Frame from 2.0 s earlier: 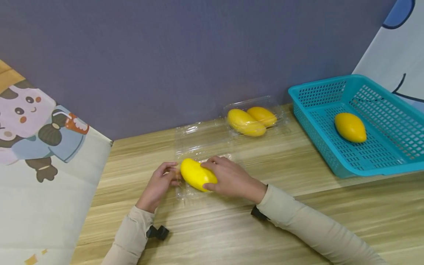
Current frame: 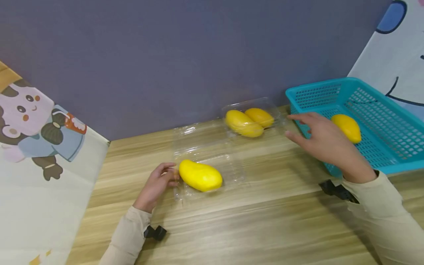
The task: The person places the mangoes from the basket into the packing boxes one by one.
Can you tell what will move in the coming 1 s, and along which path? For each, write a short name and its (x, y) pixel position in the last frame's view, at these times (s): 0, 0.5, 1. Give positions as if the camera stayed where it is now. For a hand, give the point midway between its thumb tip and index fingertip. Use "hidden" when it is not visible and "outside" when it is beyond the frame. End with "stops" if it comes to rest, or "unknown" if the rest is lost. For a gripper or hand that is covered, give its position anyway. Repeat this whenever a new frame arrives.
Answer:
right hand: (289, 125) (304, 103) unknown

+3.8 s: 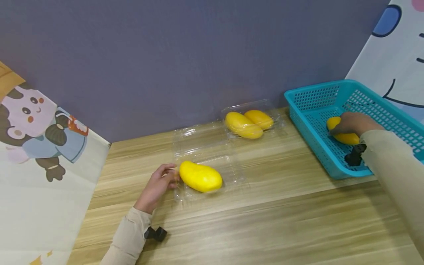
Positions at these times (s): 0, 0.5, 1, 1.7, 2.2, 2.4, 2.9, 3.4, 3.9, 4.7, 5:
small orange-yellow mango: (343, 131) (342, 128) (340, 121) (331, 112) (323, 115) (325, 116) (321, 122) (322, 127) (305, 132) (287, 139) (280, 141)
right hand: (342, 130) (342, 129) (339, 121) (330, 108) (323, 112) (324, 112) (320, 117) (321, 122) (303, 129) (285, 138) (279, 140)

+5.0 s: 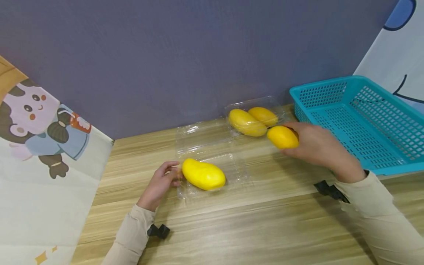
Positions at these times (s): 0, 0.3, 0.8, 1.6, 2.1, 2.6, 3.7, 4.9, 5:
small orange-yellow mango: (286, 139) (279, 141) (265, 145) (248, 151) (235, 158) (227, 162) (224, 161) (217, 165) (217, 165)
right hand: (284, 138) (277, 140) (264, 144) (247, 152) (234, 158) (226, 162) (222, 160) (215, 164) (215, 165)

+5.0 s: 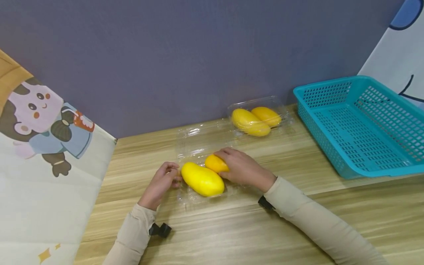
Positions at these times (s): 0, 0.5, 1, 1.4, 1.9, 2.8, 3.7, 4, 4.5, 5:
small orange-yellow mango: (220, 165) (219, 166) (218, 162) (218, 162) (217, 156) stops
clear plastic clamshell box: (209, 163) (209, 163) (207, 161) (208, 161) (208, 161) (208, 158) (205, 153) (205, 153) (205, 155) (206, 158)
left hand: (178, 170) (178, 170) (177, 170) (176, 168) (171, 153) (173, 143) (169, 142) (166, 141) (159, 136) (160, 141)
right hand: (218, 164) (221, 165) (220, 162) (219, 155) (224, 138) (227, 131) (229, 122) (229, 120) (229, 114) (232, 116)

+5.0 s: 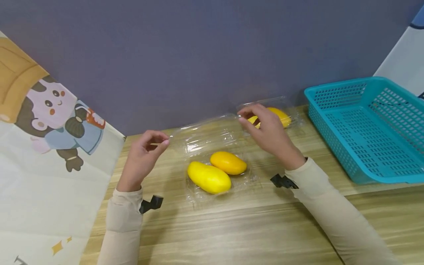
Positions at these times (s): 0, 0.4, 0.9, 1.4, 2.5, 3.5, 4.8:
left hand: (169, 140) (173, 148) (178, 165) (182, 178) (186, 187) (185, 185) (190, 192)
right hand: (241, 117) (245, 129) (248, 147) (250, 160) (252, 173) (251, 174) (253, 177)

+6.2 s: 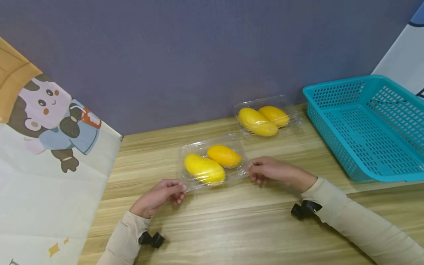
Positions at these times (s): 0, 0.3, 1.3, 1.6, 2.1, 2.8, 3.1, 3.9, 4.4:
large bright yellow mango: (205, 169) (205, 169) (205, 169) (204, 168) (202, 163) (197, 146) (198, 139) (199, 135) (199, 135)
small orange-yellow mango: (225, 156) (225, 156) (225, 156) (223, 154) (221, 150) (216, 135) (216, 129) stops
clear plastic clamshell box: (213, 162) (214, 162) (213, 162) (212, 160) (210, 154) (206, 138) (206, 133) (207, 129) (207, 129)
left hand: (186, 193) (182, 188) (198, 180) (197, 177) (193, 170) (189, 150) (190, 143) (191, 138) (191, 138)
right hand: (252, 175) (253, 161) (234, 172) (232, 169) (227, 164) (220, 144) (219, 138) (221, 133) (221, 134)

